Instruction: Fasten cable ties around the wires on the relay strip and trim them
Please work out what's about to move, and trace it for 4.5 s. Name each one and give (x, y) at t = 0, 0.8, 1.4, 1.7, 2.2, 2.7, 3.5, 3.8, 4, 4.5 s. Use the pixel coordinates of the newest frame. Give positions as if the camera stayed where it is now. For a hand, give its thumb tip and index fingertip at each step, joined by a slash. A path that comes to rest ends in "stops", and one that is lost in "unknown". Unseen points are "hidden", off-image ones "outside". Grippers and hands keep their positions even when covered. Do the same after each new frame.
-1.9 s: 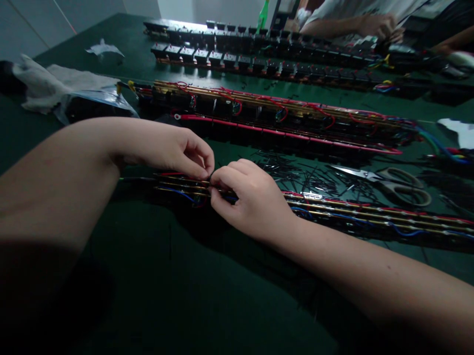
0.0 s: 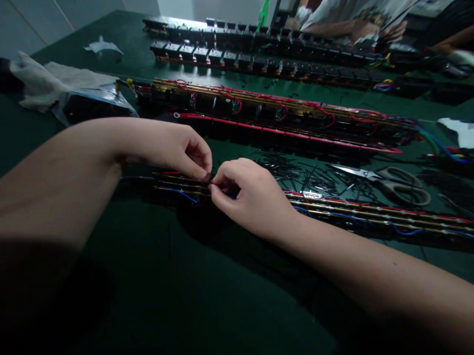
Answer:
black cable tie: (210, 181) (209, 181) (209, 177) (209, 177) (206, 176) (207, 175) (203, 170) (200, 173) (200, 173) (205, 166)
right hand: (216, 186)/(218, 193) (214, 187)/(215, 192) (211, 177)/(213, 185) (211, 177)/(214, 185) (211, 177)/(214, 186) (213, 173)/(213, 183) (218, 179)/(204, 177) (219, 183)/(205, 182) (219, 184)/(207, 187) (217, 184)/(203, 185)

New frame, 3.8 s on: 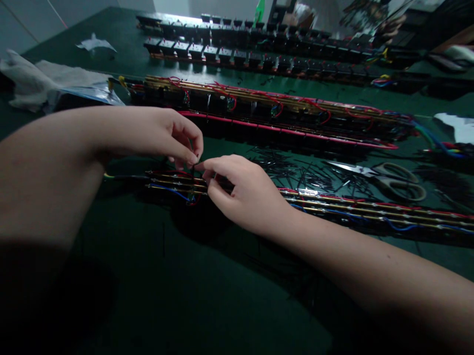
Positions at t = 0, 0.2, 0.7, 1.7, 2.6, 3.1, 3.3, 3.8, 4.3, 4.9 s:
black cable tie: hidden hidden hidden hidden hidden hidden hidden (317, 263) (248, 185) (214, 155)
long black relay strip with wires: (312, 205) (312, 205) (312, 205) (312, 205) (312, 205) (318, 210) (322, 209) (322, 212) (329, 214) (317, 208)
left hand: (200, 163)/(196, 164) (198, 163)/(196, 165) (199, 160)/(198, 159) (201, 154)/(201, 160) (192, 170)/(187, 169) (173, 192)/(178, 172) (180, 194)/(181, 172) (184, 195)/(185, 176) (189, 196)/(195, 181) (192, 194)/(196, 182)
right hand: (213, 180)/(199, 180) (213, 182)/(201, 185) (211, 182)/(197, 183) (210, 184)/(196, 184) (317, 237)/(284, 243) (353, 272)/(343, 280) (342, 273)/(333, 278) (337, 268)/(334, 277) (261, 182)/(250, 185) (224, 149)/(223, 145)

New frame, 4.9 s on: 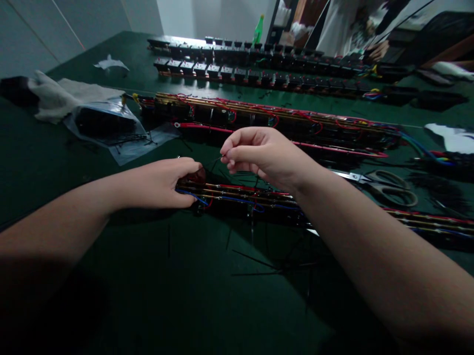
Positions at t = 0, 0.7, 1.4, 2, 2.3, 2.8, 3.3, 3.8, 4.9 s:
black cable tie: (216, 163) (215, 167) (212, 173) (216, 171) (212, 175) (212, 179) (212, 182) (209, 186) (210, 189)
left hand: (196, 199)/(199, 187) (205, 178)/(197, 179) (211, 183)/(202, 187) (209, 183)/(202, 181) (203, 181)/(191, 183) (197, 206)/(179, 213) (205, 206)/(182, 213) (196, 200)/(179, 208) (210, 195)/(200, 199)
right hand: (226, 158)/(225, 154) (220, 163)/(222, 159) (217, 162)/(223, 156) (219, 159)/(227, 151) (216, 166)/(223, 159) (215, 172)/(220, 166) (216, 177)/(218, 171) (215, 181)/(217, 176) (216, 188)/(212, 184)

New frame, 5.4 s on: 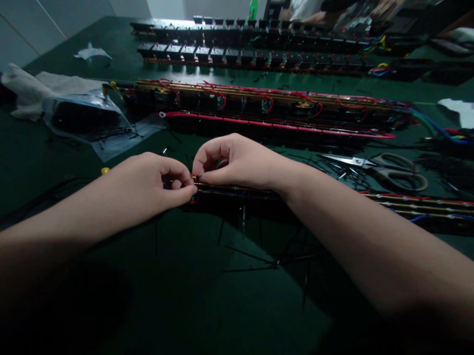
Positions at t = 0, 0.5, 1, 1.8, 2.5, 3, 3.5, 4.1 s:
black cable tie: (197, 182) (196, 184) (199, 184) (197, 183) (194, 179) (191, 187) (188, 193) (187, 194)
left hand: (195, 190)/(187, 195) (199, 190)/(190, 194) (201, 186)/(190, 193) (200, 187)/(192, 186) (192, 189)/(186, 187) (177, 191)/(170, 191) (173, 198)/(170, 192) (172, 201)/(160, 205)
right hand: (204, 182)/(197, 179) (204, 183)/(197, 182) (203, 186)/(200, 183) (201, 184)/(202, 174) (198, 175)/(214, 162) (205, 176)/(202, 171) (208, 193)/(199, 189) (207, 192)/(199, 190)

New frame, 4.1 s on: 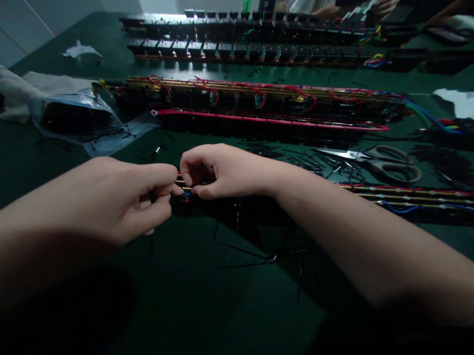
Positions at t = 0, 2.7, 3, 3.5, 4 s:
scissors with grey and black handles: (368, 159) outside (336, 193) (251, 191) (245, 191)
black cable tie: (180, 192) hidden hidden (190, 169) (186, 162)
right hand: (201, 190)/(192, 188) (447, 161)/(455, 121) (377, 204)/(355, 191) (265, 199)/(282, 198) (257, 196)/(266, 194)

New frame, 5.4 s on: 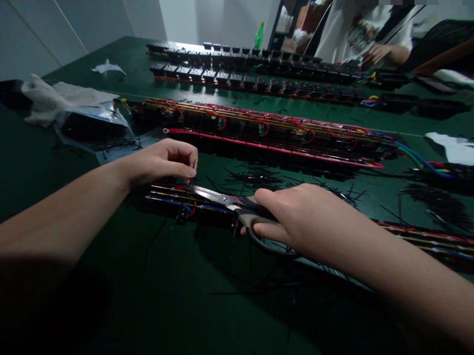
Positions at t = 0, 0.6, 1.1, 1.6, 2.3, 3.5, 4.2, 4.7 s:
scissors with grey and black handles: (243, 208) (248, 219) (254, 240) (250, 238) (243, 235) (245, 238) (310, 230) (303, 232)
left hand: (197, 174)/(188, 173) (199, 174)/(190, 174) (203, 173)/(190, 175) (204, 174)/(191, 177) (204, 175)/(191, 177) (176, 218)/(191, 199) (246, 188)/(239, 183) (247, 190)/(238, 190)
right hand: (249, 217)/(261, 213) (266, 234)/(275, 226) (254, 263)/(279, 266) (245, 263)/(273, 267) (236, 257)/(264, 262) (239, 258)/(268, 257) (327, 254)/(329, 242) (318, 254)/(323, 248)

